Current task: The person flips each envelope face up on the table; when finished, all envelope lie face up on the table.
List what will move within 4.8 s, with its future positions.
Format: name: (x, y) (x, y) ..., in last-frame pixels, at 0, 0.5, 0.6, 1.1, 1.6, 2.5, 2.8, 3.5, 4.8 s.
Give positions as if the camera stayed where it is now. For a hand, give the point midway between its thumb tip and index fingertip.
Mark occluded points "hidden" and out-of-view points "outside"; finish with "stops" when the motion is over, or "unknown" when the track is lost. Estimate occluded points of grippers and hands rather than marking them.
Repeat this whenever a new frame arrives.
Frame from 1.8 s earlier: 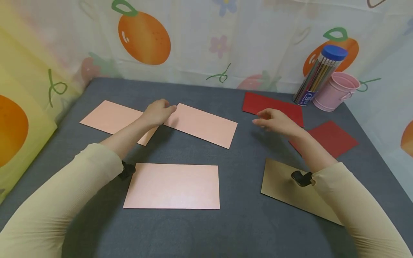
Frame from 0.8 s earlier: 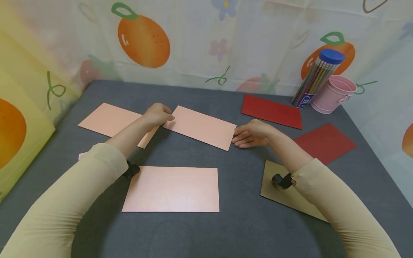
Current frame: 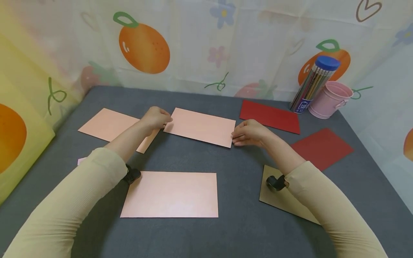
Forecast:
pink envelope: (200, 128) (201, 121) (201, 120) (200, 114) (197, 106) (189, 103) (191, 104) (188, 100) (183, 105)
left hand: (168, 118) (167, 115) (166, 114) (164, 108) (159, 101) (151, 96) (155, 100) (153, 104) (147, 106)
right hand: (228, 133) (229, 125) (229, 123) (228, 113) (225, 106) (221, 104) (220, 103) (215, 106) (210, 109)

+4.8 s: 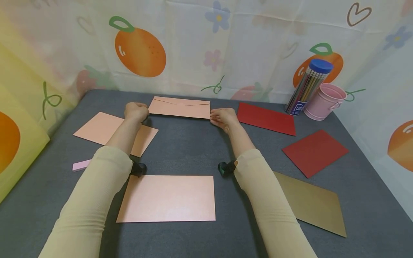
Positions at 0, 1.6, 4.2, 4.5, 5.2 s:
pink envelope: (114, 133) (114, 133) (123, 126) (137, 116) (166, 104)
left hand: (144, 109) (136, 99) unknown
right hand: (207, 112) (197, 109) (156, 131) (166, 123) (194, 109)

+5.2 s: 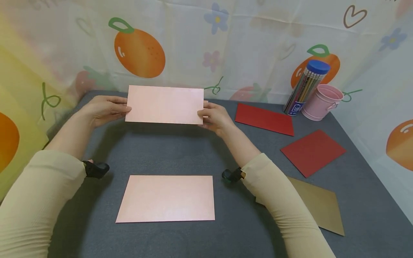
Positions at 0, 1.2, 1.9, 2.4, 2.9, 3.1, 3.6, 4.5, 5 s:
pink envelope: (165, 105) (182, 113) (176, 127) (174, 133) stops
left hand: (130, 105) (146, 112) (141, 121) (139, 126) (138, 125) (139, 125) (139, 125) (172, 132) (191, 165)
right hand: (194, 109) (214, 113) (208, 121) (205, 125) (204, 128) (204, 128) (204, 128) (199, 141) (205, 162)

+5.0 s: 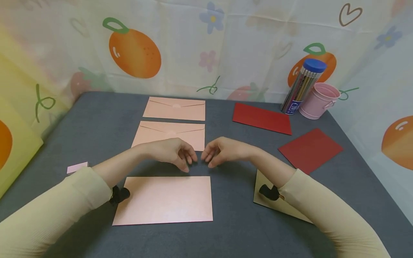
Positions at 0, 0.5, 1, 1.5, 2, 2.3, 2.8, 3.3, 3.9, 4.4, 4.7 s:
pink envelope: (165, 200) (165, 200) (165, 199) (167, 196) (183, 175) (195, 162) (205, 145) (202, 130) (202, 122) (202, 121) (203, 125)
left hand: (188, 165) (186, 180) (184, 181) (181, 175) (175, 161) (172, 150) (167, 135) (162, 123) (159, 119) (161, 119) (161, 122)
right hand: (202, 162) (201, 181) (202, 184) (201, 173) (215, 155) (227, 146) (236, 134) (235, 131) (235, 126) (236, 121) (235, 125)

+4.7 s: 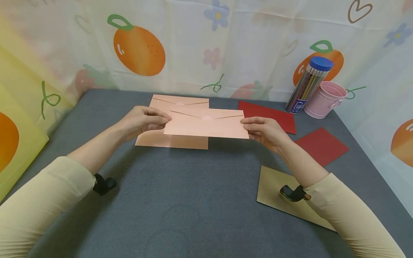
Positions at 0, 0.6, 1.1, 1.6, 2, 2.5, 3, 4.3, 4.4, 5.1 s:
pink envelope: (206, 123) (200, 134) (187, 151) (176, 162) (172, 169) (168, 171) (168, 173) (164, 173) stops
left hand: (165, 120) (162, 122) (150, 135) (141, 144) (138, 149) (135, 152) (135, 153) (177, 117) (183, 117) (207, 114)
right hand: (239, 124) (233, 127) (220, 141) (212, 148) (208, 153) (204, 155) (205, 156) (239, 117) (243, 113) (271, 109)

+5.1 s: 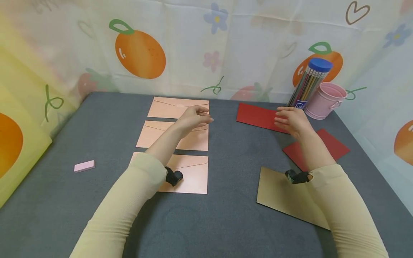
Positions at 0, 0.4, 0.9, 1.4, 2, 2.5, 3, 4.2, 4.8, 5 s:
long red envelope: (265, 118) (265, 118) (265, 118) (265, 118) (265, 118) (266, 119) (264, 115) (249, 100) (248, 103) (249, 105)
left hand: (207, 116) (220, 118) (230, 119) (234, 121) (239, 122) (235, 119) (227, 115) (212, 103) stops
right hand: (271, 110) (282, 111) (290, 112) (295, 116) (288, 118) (290, 120) (289, 117) (277, 103) stops

